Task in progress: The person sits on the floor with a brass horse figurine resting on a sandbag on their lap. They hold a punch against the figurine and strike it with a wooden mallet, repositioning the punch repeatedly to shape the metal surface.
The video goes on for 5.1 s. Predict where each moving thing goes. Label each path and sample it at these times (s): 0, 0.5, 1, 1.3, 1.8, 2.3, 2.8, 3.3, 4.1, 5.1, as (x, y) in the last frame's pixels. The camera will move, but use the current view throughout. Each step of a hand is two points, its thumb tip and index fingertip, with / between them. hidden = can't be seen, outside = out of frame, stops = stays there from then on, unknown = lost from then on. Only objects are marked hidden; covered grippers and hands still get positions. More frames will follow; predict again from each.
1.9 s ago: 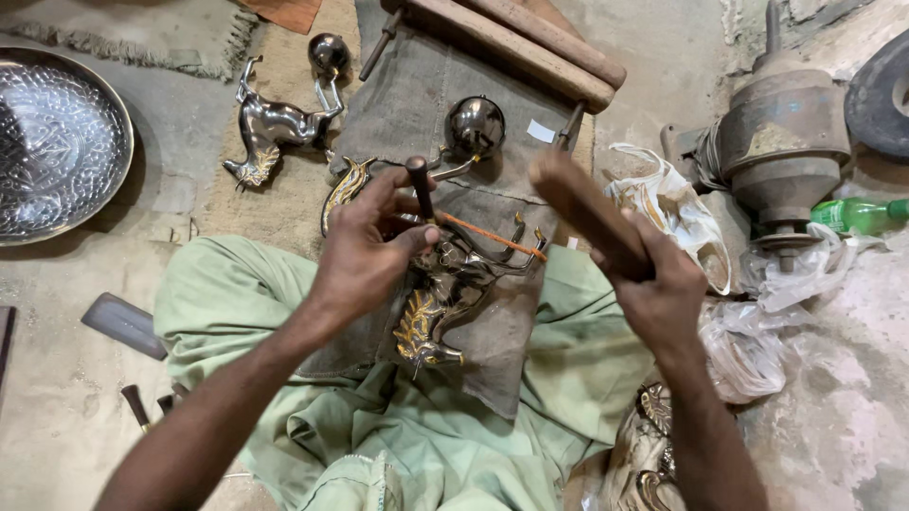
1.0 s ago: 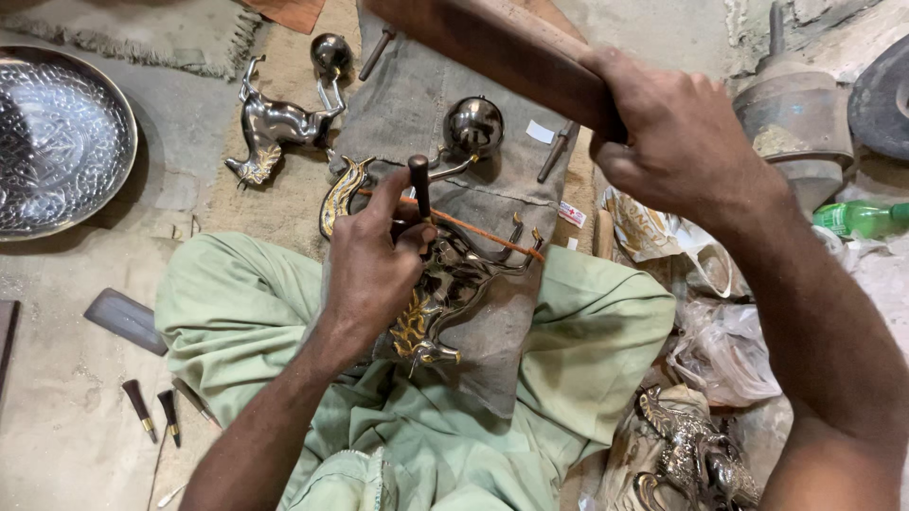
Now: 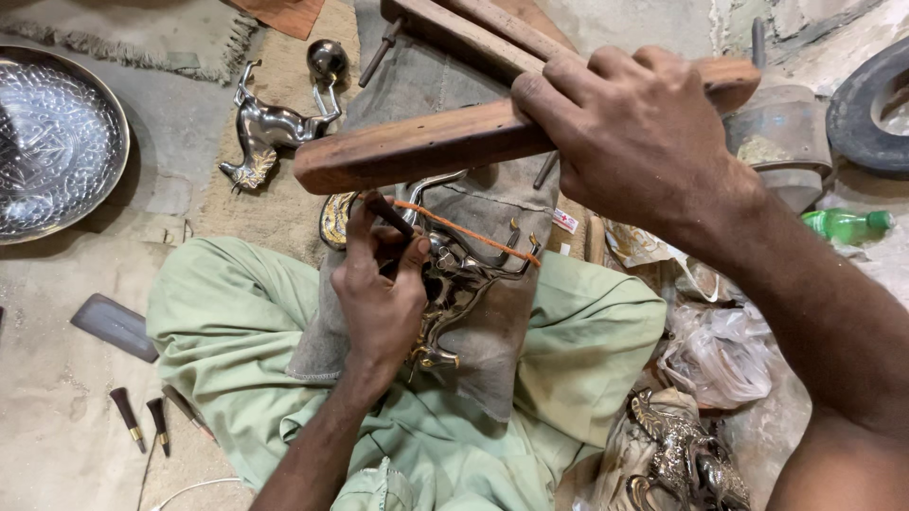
wooden mallet stick: (528, 125) (570, 129) (582, 190) (609, 195) (568, 317) (579, 297) (597, 311) (576, 250) (558, 136) (567, 292)
dark metal punch: (395, 219) (411, 217) (440, 213) (463, 225) (488, 270) (475, 241) (483, 258) (469, 222) (402, 208) (465, 252)
left hand: (421, 241)/(377, 192) (413, 237)/(401, 200) (421, 240)/(434, 182) (415, 253)/(466, 197) (433, 260)/(511, 255) (444, 250)/(495, 232) (431, 252)/(496, 248) (418, 246)/(474, 201) (398, 233)/(395, 187) (431, 265)/(486, 242)
right hand: (547, 130)/(526, 81) (595, 130)/(572, 101) (642, 205)/(623, 170) (614, 255)/(634, 213) (571, 338)/(598, 316) (546, 336)/(585, 307) (554, 321)/(585, 316) (556, 300)/(584, 256) (579, 207)/(595, 155) (569, 315)/(602, 283)

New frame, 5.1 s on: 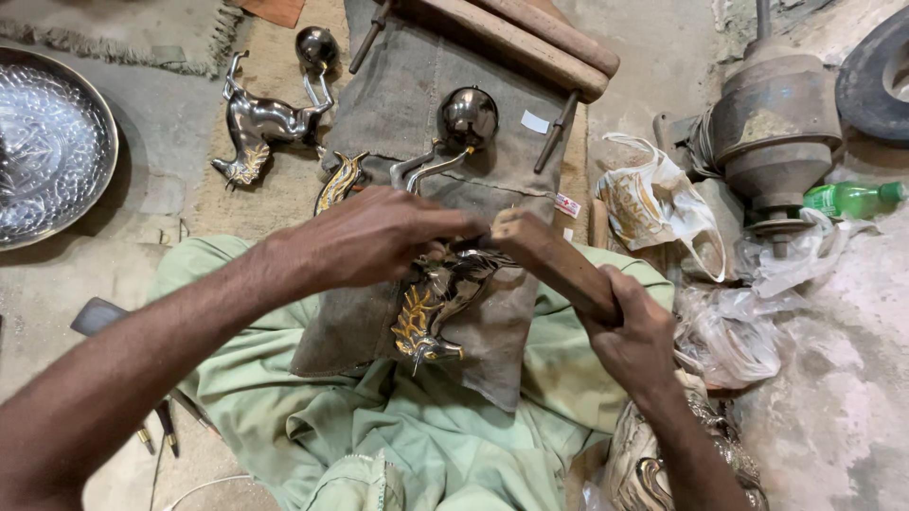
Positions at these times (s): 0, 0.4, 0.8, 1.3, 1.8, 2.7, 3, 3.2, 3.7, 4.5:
wooden mallet stick: (571, 278) (633, 299) (587, 263) (579, 205) (507, 116) (572, 221) (585, 265) (607, 294) (569, 303) (586, 301)
dark metal punch: (466, 241) (489, 253) (479, 237) (403, 195) (400, 202) (451, 216) (462, 229) (484, 246) (495, 263) (495, 249)
left hand: (431, 256)/(487, 230) (430, 248)/(513, 238) (432, 246)/(499, 219) (411, 223)/(404, 186) (411, 232)/(383, 175) (435, 235)/(446, 192) (427, 247)/(477, 202) (442, 258)/(496, 228) (451, 257)/(525, 253) (423, 251)/(503, 230)
right hand: (574, 301)/(606, 267) (587, 307)/(622, 298) (588, 295)/(622, 262) (600, 249)/(619, 191) (583, 165)/(543, 90) (623, 267)/(620, 199) (592, 298)/(631, 252) (580, 317)/(630, 285) (548, 338)/(587, 313) (565, 328)/(607, 303)

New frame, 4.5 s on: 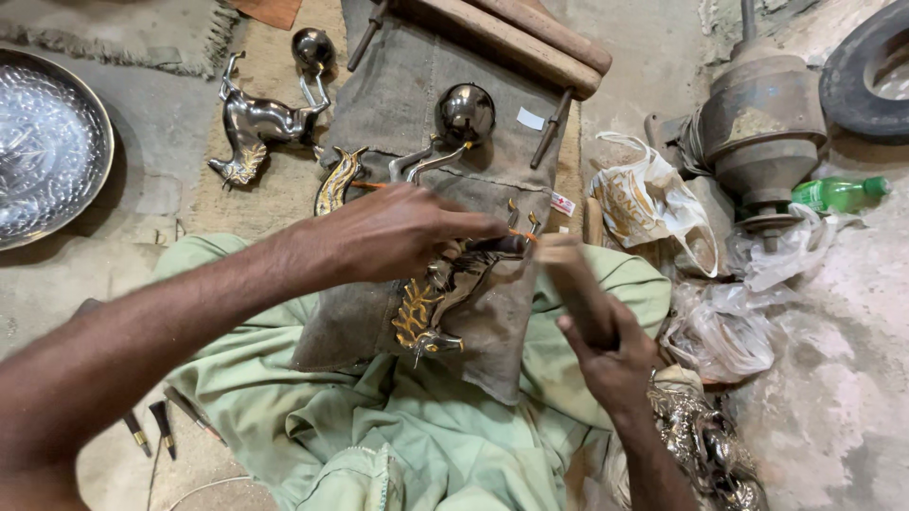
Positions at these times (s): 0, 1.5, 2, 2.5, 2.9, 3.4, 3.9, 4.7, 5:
wooden mallet stick: (582, 298) (535, 167) (566, 215) (558, 305) (547, 314) (555, 305) (615, 265) (496, 181) (472, 168)
dark metal punch: (493, 246) (409, 217) (458, 228) (490, 271) (491, 277) (497, 269) (477, 236) (394, 246) (395, 242)
left hand: (421, 249)/(501, 227) (414, 239)/(392, 188) (424, 253)/(463, 204) (430, 261)/(516, 254) (449, 259)/(506, 268) (441, 252)/(519, 263) (424, 246)/(493, 214) (419, 250)/(373, 224) (421, 253)/(386, 229)
right hand: (562, 325)/(603, 299) (587, 181)/(548, 125) (590, 246)/(608, 198) (550, 327)/(584, 303) (531, 332)/(569, 312) (535, 329)/(564, 311) (581, 295)/(613, 265) (564, 159)/(562, 119) (567, 159)/(565, 110)

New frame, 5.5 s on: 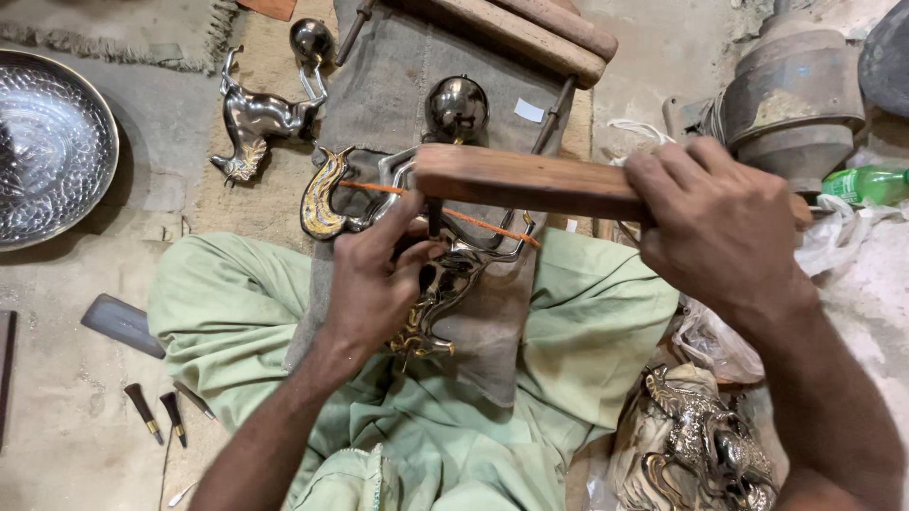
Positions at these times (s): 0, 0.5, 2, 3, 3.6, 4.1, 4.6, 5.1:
wooden mallet stick: (604, 190) (615, 255) (589, 304) (542, 144) (554, 175) (577, 124) (557, 144) (601, 132)
dark metal punch: (433, 217) (473, 243) (498, 258) (429, 226) (400, 221) (397, 231) (432, 211) (448, 215)
left hand: (417, 242)/(427, 193) (433, 257)/(499, 215) (461, 261)/(529, 245) (418, 245)/(428, 196) (419, 243)/(394, 201) (421, 252)/(365, 200) (433, 250)/(422, 182) (417, 253)/(448, 181)
right hand: (649, 193)/(639, 163) (611, 282)/(639, 255) (564, 320)/(594, 300) (598, 213)/(581, 152) (625, 193)/(600, 141) (594, 114)/(578, 84) (629, 154)/(608, 117) (632, 212)/(636, 171)

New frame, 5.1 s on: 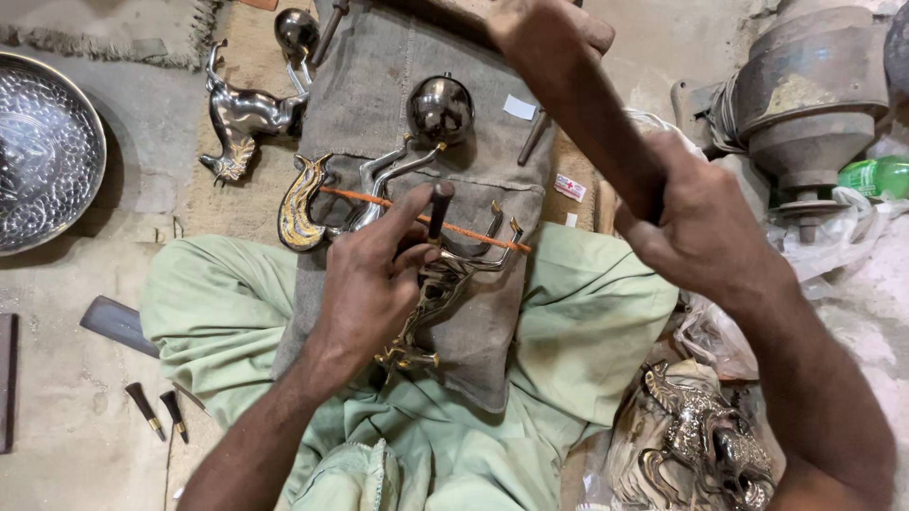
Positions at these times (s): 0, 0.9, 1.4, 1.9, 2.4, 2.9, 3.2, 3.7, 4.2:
wooden mallet stick: (599, 125) (574, 280) (565, 294) (619, 291) (634, 237) (561, 169) (533, 147) (487, 106) (589, 92)
dark metal punch: (438, 216) (476, 254) (478, 239) (495, 248) (492, 230) (437, 203) (404, 208) (390, 215) (415, 190)
left hand: (408, 255)/(436, 181) (435, 267)/(493, 231) (449, 252)/(503, 230) (463, 263)/(522, 239) (446, 245)/(506, 211) (422, 232)/(435, 178) (419, 240)/(393, 191) (418, 240)/(364, 187) (427, 229)/(394, 166)
right hand: (631, 210)/(636, 166) (598, 312)/(615, 291) (568, 334)/(592, 306) (575, 319)/(600, 309) (577, 282)/(598, 272) (608, 204)/(600, 146) (621, 174)/(582, 111) (588, 136)/(552, 79) (639, 105)/(588, 69)

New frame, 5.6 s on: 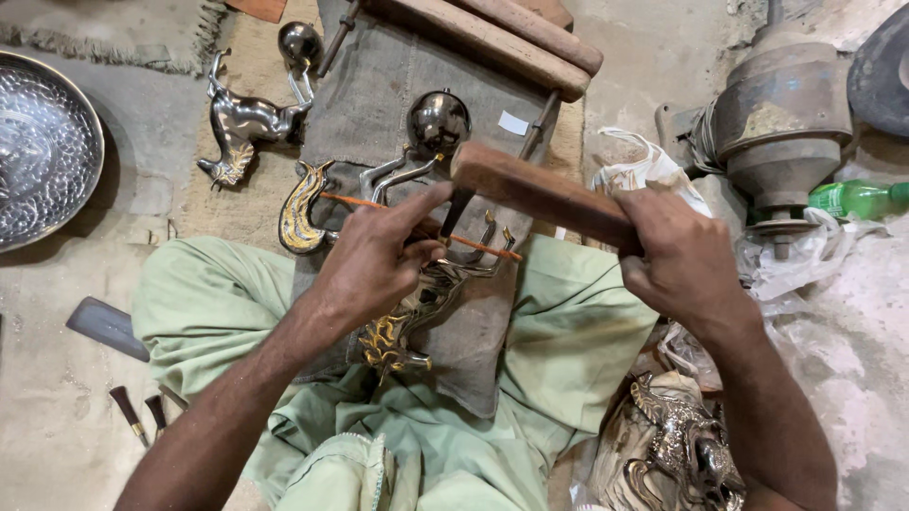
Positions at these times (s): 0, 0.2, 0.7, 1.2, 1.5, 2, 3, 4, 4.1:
wooden mallet stick: (568, 206) (595, 193) (572, 236) (605, 257) (584, 272) (604, 309) (570, 219) (525, 162) (512, 157)
dark metal punch: (453, 214) (457, 217) (465, 225) (459, 196) (488, 227) (496, 252) (474, 210) (396, 219) (396, 219)
left hand: (437, 245)/(450, 178) (437, 250)/(461, 186) (432, 253)/(470, 195) (440, 226)/(476, 169) (454, 249)/(513, 210) (454, 258)/(518, 245) (426, 228)/(480, 192) (413, 241)/(385, 220) (414, 240)/(376, 192)
right hand: (632, 247)/(620, 198) (628, 262)/(626, 214) (615, 283)/(616, 236) (572, 310)/(605, 291) (551, 330)/(577, 310) (546, 332)/(567, 322) (556, 271)/(578, 241) (584, 172)/(559, 143) (571, 167)/(547, 132)

